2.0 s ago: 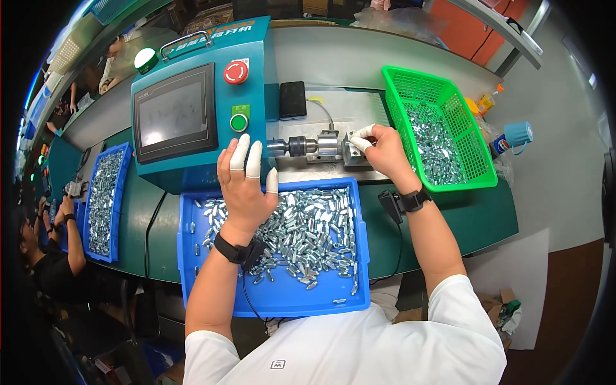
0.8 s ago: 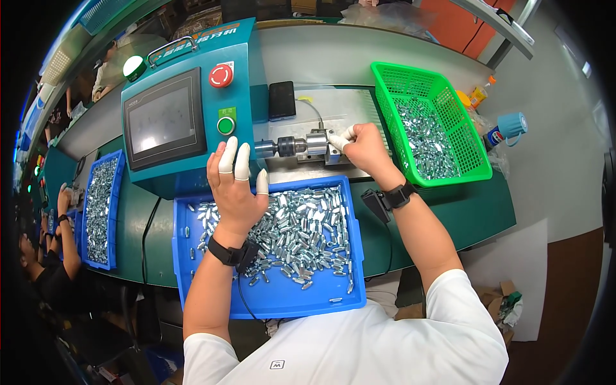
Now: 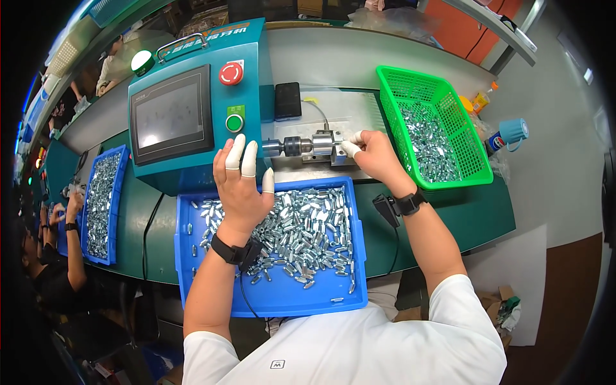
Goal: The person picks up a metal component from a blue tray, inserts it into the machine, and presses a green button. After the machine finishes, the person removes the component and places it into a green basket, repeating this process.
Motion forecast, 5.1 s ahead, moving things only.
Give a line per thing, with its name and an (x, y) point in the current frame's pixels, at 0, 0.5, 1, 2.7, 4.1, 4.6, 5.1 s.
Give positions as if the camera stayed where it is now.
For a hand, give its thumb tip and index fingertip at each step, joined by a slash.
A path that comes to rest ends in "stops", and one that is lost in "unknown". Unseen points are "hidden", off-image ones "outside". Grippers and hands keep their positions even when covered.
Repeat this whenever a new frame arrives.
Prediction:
sliding metal fixture block: (344, 151) (346, 150) (355, 152) (353, 152) (343, 152) (351, 151) (357, 152)
right hand: (342, 146)/(347, 149) (344, 155)/(340, 141) (371, 176)/(368, 161) (349, 141)/(355, 146) (338, 143)/(345, 150) (349, 148)/(355, 140) (373, 138)/(375, 117)

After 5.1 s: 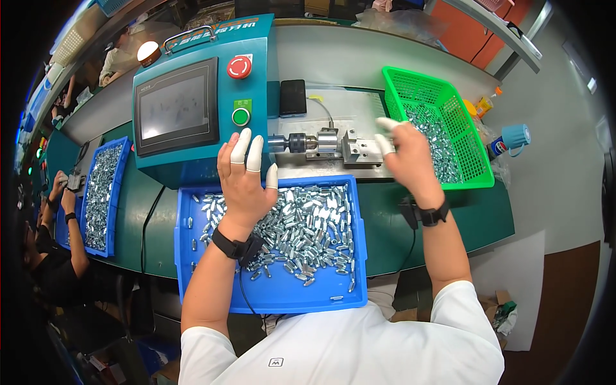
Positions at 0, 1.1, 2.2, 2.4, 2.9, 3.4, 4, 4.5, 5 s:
left hand: (269, 167)/(259, 138) (256, 237)/(235, 208) (256, 291)/(241, 243) (275, 286)/(263, 239) (280, 280)/(269, 234) (287, 279)/(277, 238) (285, 274)/(271, 241) (293, 259)/(289, 215) (319, 240)/(326, 204)
right hand: (377, 138)/(380, 118) (405, 156)/(412, 140) (406, 157)/(410, 142) (405, 158)/(409, 143) (402, 155)/(406, 141) (407, 155)/(409, 143) (406, 157)/(409, 145) (351, 230)/(342, 209) (342, 233)/(337, 215)

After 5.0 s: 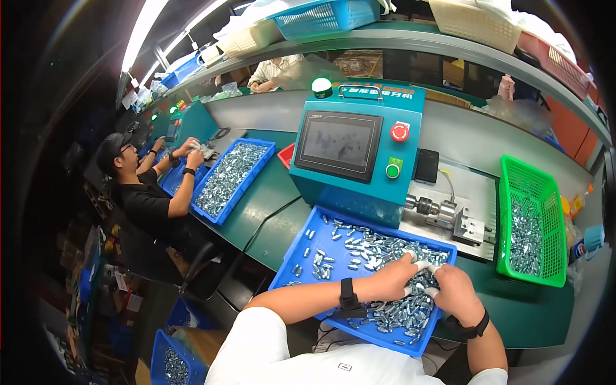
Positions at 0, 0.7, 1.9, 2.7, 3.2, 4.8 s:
sliding metal fixture block: (469, 229) (469, 229) (463, 226) (455, 224) (454, 223) (459, 220)
small silver metal component: hidden (430, 279) (463, 214) (453, 220) hidden hidden
left hand: (408, 292)/(427, 264) (419, 233)/(425, 220) (409, 194)/(413, 188) (403, 198)/(408, 191) (397, 197)/(403, 192) unknown
right hand: (429, 293)/(431, 276) (432, 290)/(432, 283) (464, 217)/(465, 216) (453, 228)/(457, 224) (448, 228)/(453, 221) (458, 229)/(462, 222)

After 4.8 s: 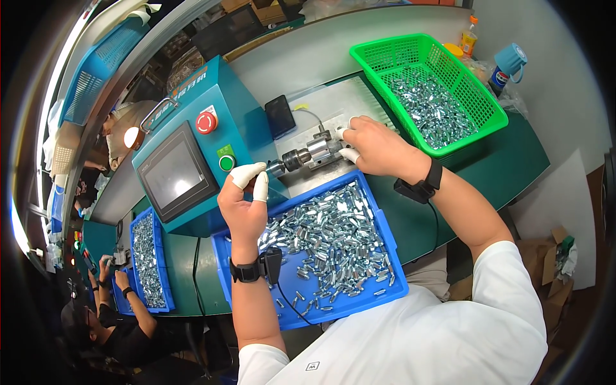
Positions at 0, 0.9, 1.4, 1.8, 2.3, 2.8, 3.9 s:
sliding metal fixture block: (344, 142) (358, 143) (358, 143) (358, 143) (352, 144) (358, 143) (345, 147)
small silver metal component: hidden hidden hidden (330, 210) (347, 132) (350, 127) hidden
right hand: (350, 151)/(348, 142) (374, 166)/(372, 154) (358, 217)/(349, 212) (356, 215)/(344, 212) (351, 135)/(353, 134) (351, 127)/(357, 128) (333, 137)/(348, 141)

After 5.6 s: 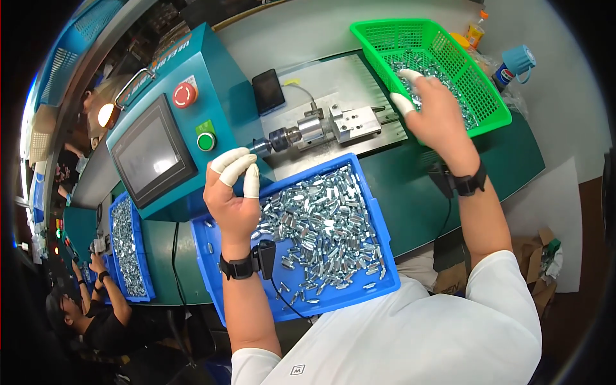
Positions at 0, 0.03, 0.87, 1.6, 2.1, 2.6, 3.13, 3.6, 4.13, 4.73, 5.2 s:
sliding metal fixture block: (354, 123) (354, 123) (354, 123) (347, 123) (336, 130) (332, 131) (333, 132) (345, 127) (354, 124) stops
small silver metal component: hidden hidden (352, 127) (336, 117) hidden hidden hidden hidden hidden hidden hidden
right hand: (385, 101)/(387, 80) (394, 103)/(396, 82) (352, 135)/(354, 131) (337, 120)/(346, 123) (327, 124)/(333, 126) (326, 125)/(331, 125) (326, 125)/(335, 128) (343, 125)/(347, 118) (364, 105)/(361, 85) (343, 200)/(330, 193) (338, 203)/(326, 202)

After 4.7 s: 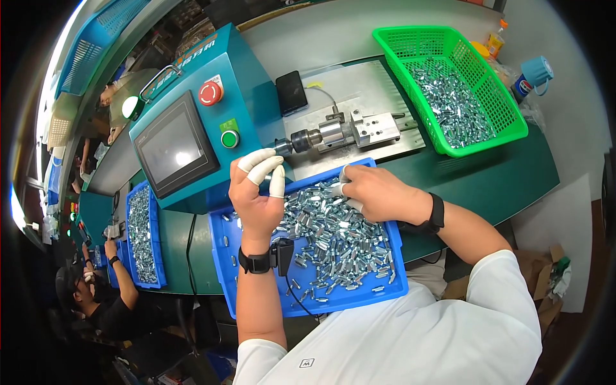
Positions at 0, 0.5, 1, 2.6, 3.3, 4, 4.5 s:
sliding metal fixture block: (374, 129) (374, 129) (366, 131) (354, 135) (359, 133) (363, 133) (375, 129)
right hand: (358, 203)/(346, 195) (353, 205)/(341, 204) (360, 123)/(362, 118) (341, 125)/(356, 129) (355, 124)/(363, 125) (369, 134)/(357, 119) (366, 185)/(355, 173)

